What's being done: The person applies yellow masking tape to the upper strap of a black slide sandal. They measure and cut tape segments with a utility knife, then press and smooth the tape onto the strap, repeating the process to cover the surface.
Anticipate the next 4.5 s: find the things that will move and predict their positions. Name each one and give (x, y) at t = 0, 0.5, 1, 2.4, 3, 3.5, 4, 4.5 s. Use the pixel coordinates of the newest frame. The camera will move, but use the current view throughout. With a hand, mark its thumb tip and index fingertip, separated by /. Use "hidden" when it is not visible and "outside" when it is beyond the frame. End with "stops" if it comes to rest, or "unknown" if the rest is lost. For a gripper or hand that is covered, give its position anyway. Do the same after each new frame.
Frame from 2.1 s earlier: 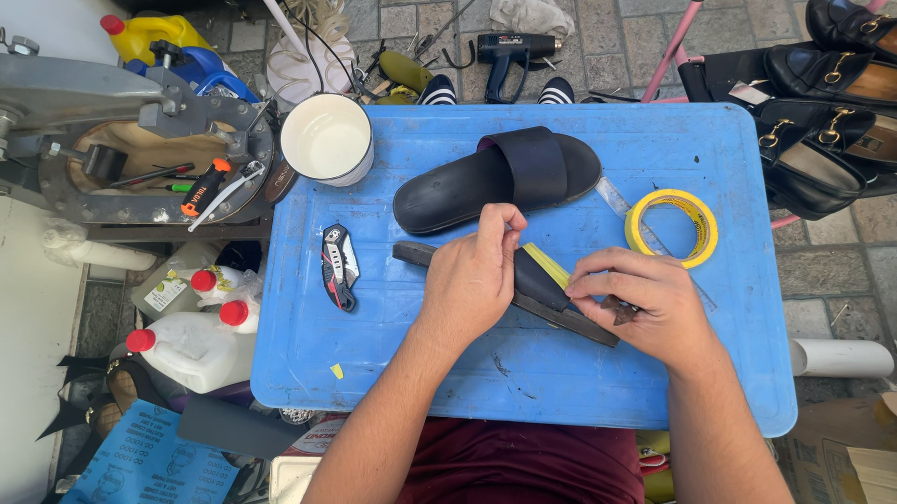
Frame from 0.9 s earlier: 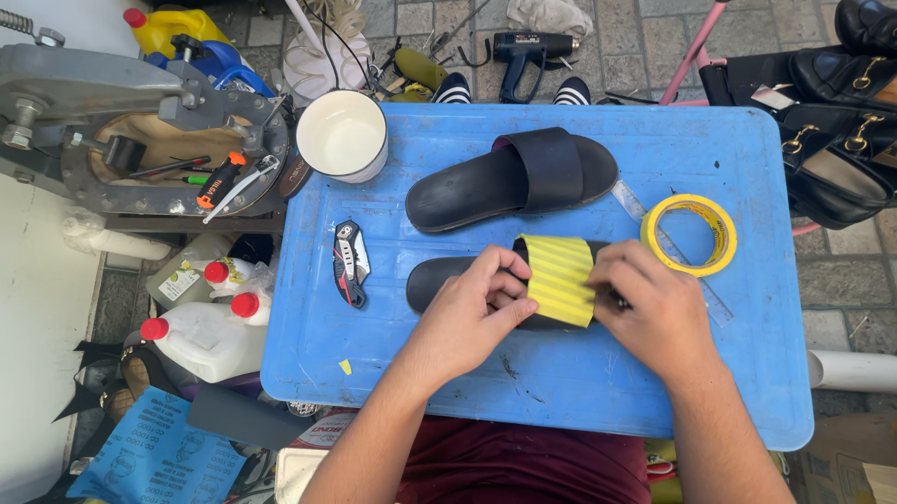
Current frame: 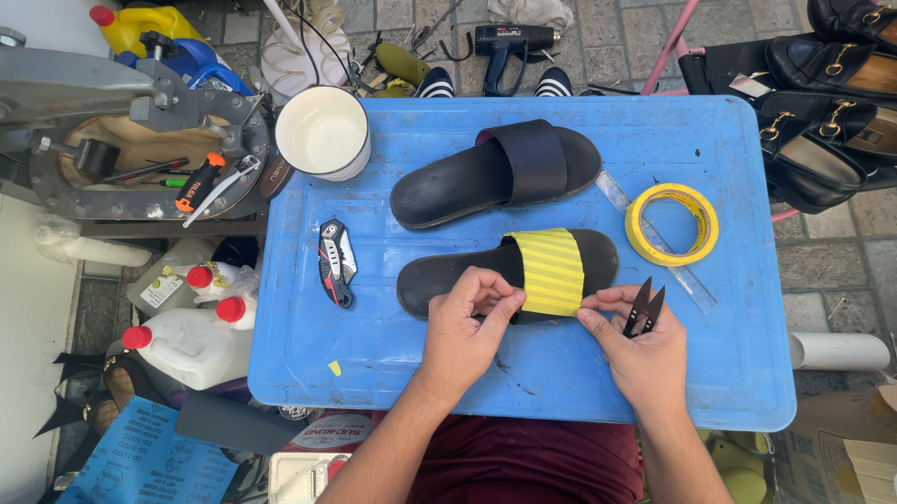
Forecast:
black slide sandal with yellow-taped strap: (507, 277) (510, 276) (510, 289) (582, 286) (496, 231) (488, 209) (480, 213) (480, 213)
roll of yellow masking tape: (671, 224) (671, 224) (671, 224) (671, 224) (659, 223) (673, 214) (611, 259) (586, 291)
small black thread snips: (643, 309) (633, 301) (648, 329) (690, 324) (684, 265) (696, 272) (683, 321) hidden
left hand: (520, 295)/(510, 292) (530, 307)/(515, 277) (521, 255)/(505, 226) (515, 349)/(478, 301) (486, 292)/(483, 270) (465, 279)/(457, 257) (517, 311)/(502, 277) (547, 312)/(545, 294)
right hand: (584, 314)/(602, 295) (586, 305)/(599, 286) (583, 328)/(605, 298) (648, 321)/(625, 263) (653, 233)/(649, 208) (668, 264)/(679, 242) (632, 309)/(634, 288) (612, 340)/(603, 326)

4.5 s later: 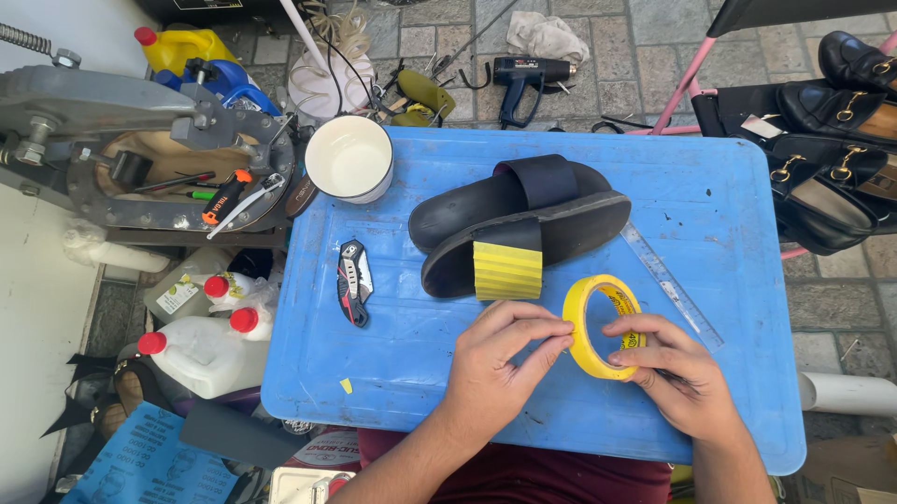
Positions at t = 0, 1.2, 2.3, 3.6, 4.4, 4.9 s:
black slide sandal with yellow-taped strap: (524, 248) (524, 248) (544, 298) (541, 310) (544, 314) (540, 318)
roll of yellow masking tape: (604, 326) (595, 220) (623, 330) (626, 344) (623, 351) (618, 355)
left hand: (566, 345)/(565, 328) (471, 245)/(469, 246) (493, 321)/(482, 321) (495, 350)/(486, 356) (492, 353)/(481, 360) (490, 355)/(475, 360)
right hand: (624, 374)/(616, 360) (624, 239)/(621, 218) (634, 331)/(642, 311) (661, 370)/(630, 348) (660, 377)/(623, 332) (658, 380)/(636, 340)

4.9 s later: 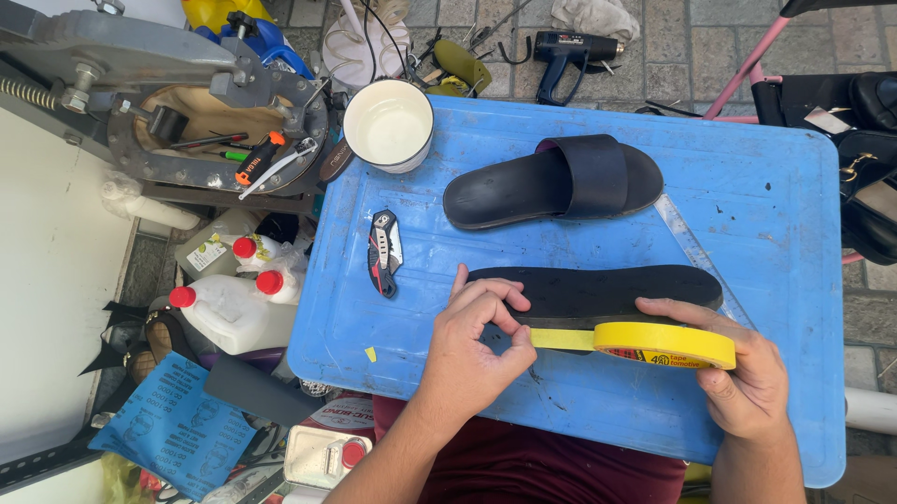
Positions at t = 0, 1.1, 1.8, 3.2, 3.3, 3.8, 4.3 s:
roll of yellow masking tape: (664, 344) (661, 349) (668, 359) (697, 354) (697, 354) (694, 358) (690, 357)
left hand: (525, 333)/(508, 337) (532, 336)/(527, 305) (562, 335)/(565, 309) (562, 337)/(561, 307) (564, 338)/(561, 311) (567, 342)/(560, 318) (589, 340)/(582, 313)
right hand: (706, 374)/(683, 331) (702, 380)/(688, 340) (697, 360)/(702, 340) (724, 370)/(740, 343) (724, 372)/(739, 343) (720, 371)/(737, 347) (716, 372)/(734, 343)

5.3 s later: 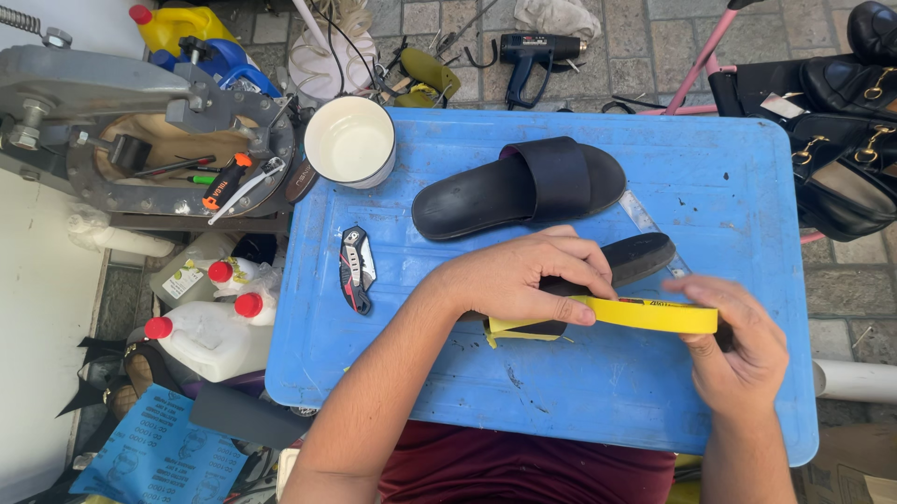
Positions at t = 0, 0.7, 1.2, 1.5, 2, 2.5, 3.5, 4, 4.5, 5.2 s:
black slide sandal with yellow-taped strap: (563, 284) (561, 286) (559, 290) (557, 290) (559, 292) (559, 293) (560, 292) (555, 285) (552, 281) (540, 273)
roll of yellow masking tape: (652, 314) (650, 295) (649, 306) (646, 302) (647, 307) (649, 307) (650, 295) (725, 267) (660, 275) (652, 275)
small black thread snips: (725, 336) (642, 365) (589, 383) (592, 389) (597, 381) (596, 377) (710, 334) (782, 270) (732, 290) (667, 315)
left hand: (590, 329)/(610, 306) (592, 321)/(610, 301) (593, 321)/(611, 305) (592, 322)/(610, 306) (594, 326)/(613, 310) (595, 325)/(616, 308) (597, 319)/(619, 303) (596, 295)/(629, 250) (583, 252)/(617, 231) (558, 277)/(575, 226)
right hand: (675, 319)/(692, 291) (648, 392)/(680, 363) (600, 369)/(595, 365) (602, 374)/(600, 371) (606, 359)/(606, 357) (606, 355)/(609, 352) (667, 331)/(679, 295) (748, 250)/(754, 247) (595, 344)/(580, 326) (624, 303)/(654, 284)

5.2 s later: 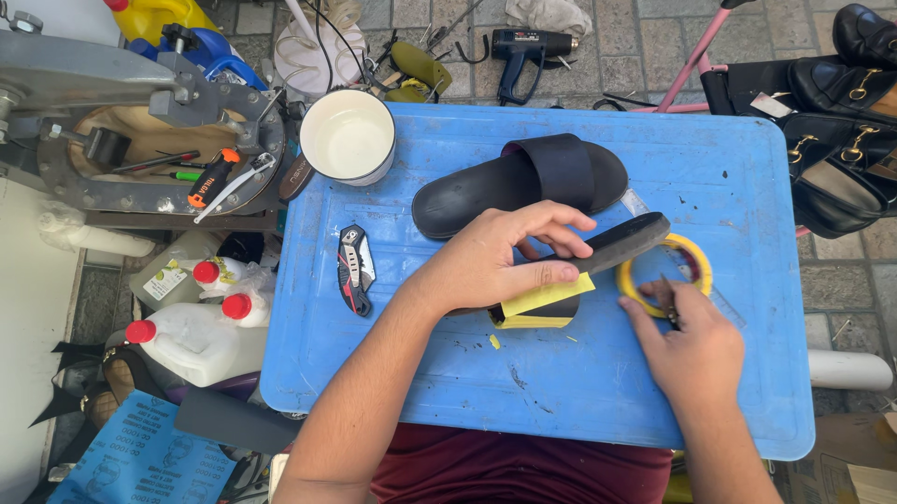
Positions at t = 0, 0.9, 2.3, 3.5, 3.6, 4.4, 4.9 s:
black slide sandal with yellow-taped strap: (555, 274) (564, 292) (576, 295) (568, 280) (564, 274) stops
roll of yellow masking tape: (664, 276) (729, 264) stops
small black thread snips: (673, 314) (602, 374) (602, 365) (619, 332) (622, 319) (615, 341) (619, 335)
metal ruler: (683, 260) (732, 253) stops
left hand: (574, 279)/(591, 227) (560, 332)/(585, 291) (589, 322)/(609, 308) (591, 307)/(597, 293) (590, 303)/(591, 288) (596, 276)/(608, 264) (603, 274)/(611, 266)
right hand: (630, 302)/(660, 284) (618, 355)/(583, 346) (613, 352)/(589, 338) (584, 333)/(605, 305) (587, 325)/(606, 298) (624, 327)/(597, 303) (624, 318)/(600, 294)

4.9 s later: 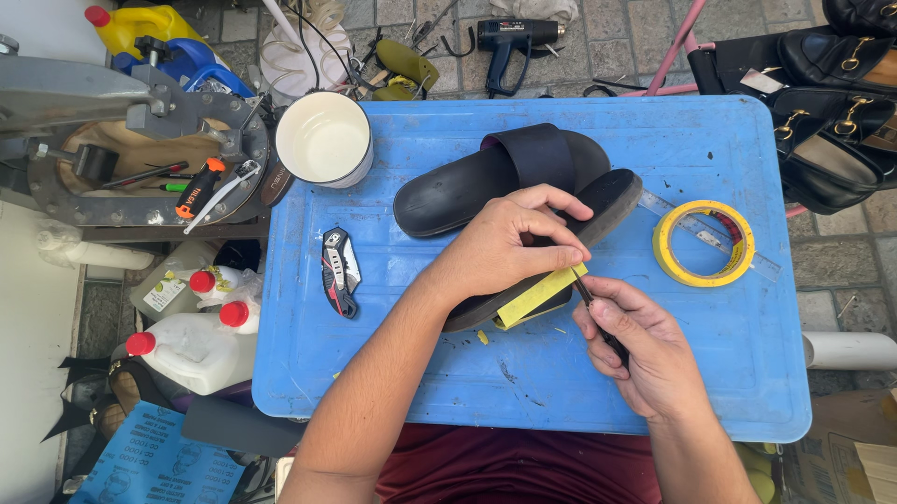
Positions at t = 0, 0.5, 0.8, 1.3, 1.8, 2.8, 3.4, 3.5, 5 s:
black slide sandal with yellow-taped strap: (541, 256) (541, 259) (541, 259) (542, 261) (542, 262) (535, 258) (536, 259) (536, 259) (530, 286)
small black thread snips: (601, 322) (601, 322) (602, 322) (602, 324) (604, 330) (604, 301) (610, 280) (605, 277) (658, 263)
left hand: (578, 261)/(586, 252) (571, 248)/(591, 251) (559, 256)/(589, 254) (556, 263)/(589, 258) (551, 271)/(591, 260) (540, 273)/(568, 231) (537, 280)/(567, 236) (536, 280)/(565, 237) (464, 210)/(452, 200)
right hand: (605, 305)/(581, 282) (604, 304)/(583, 282) (605, 303)/(585, 284) (603, 303)/(585, 283) (603, 306)/(585, 288) (562, 294)/(569, 270) (568, 289)/(565, 282) (567, 288)/(565, 282) (637, 263)/(634, 251)

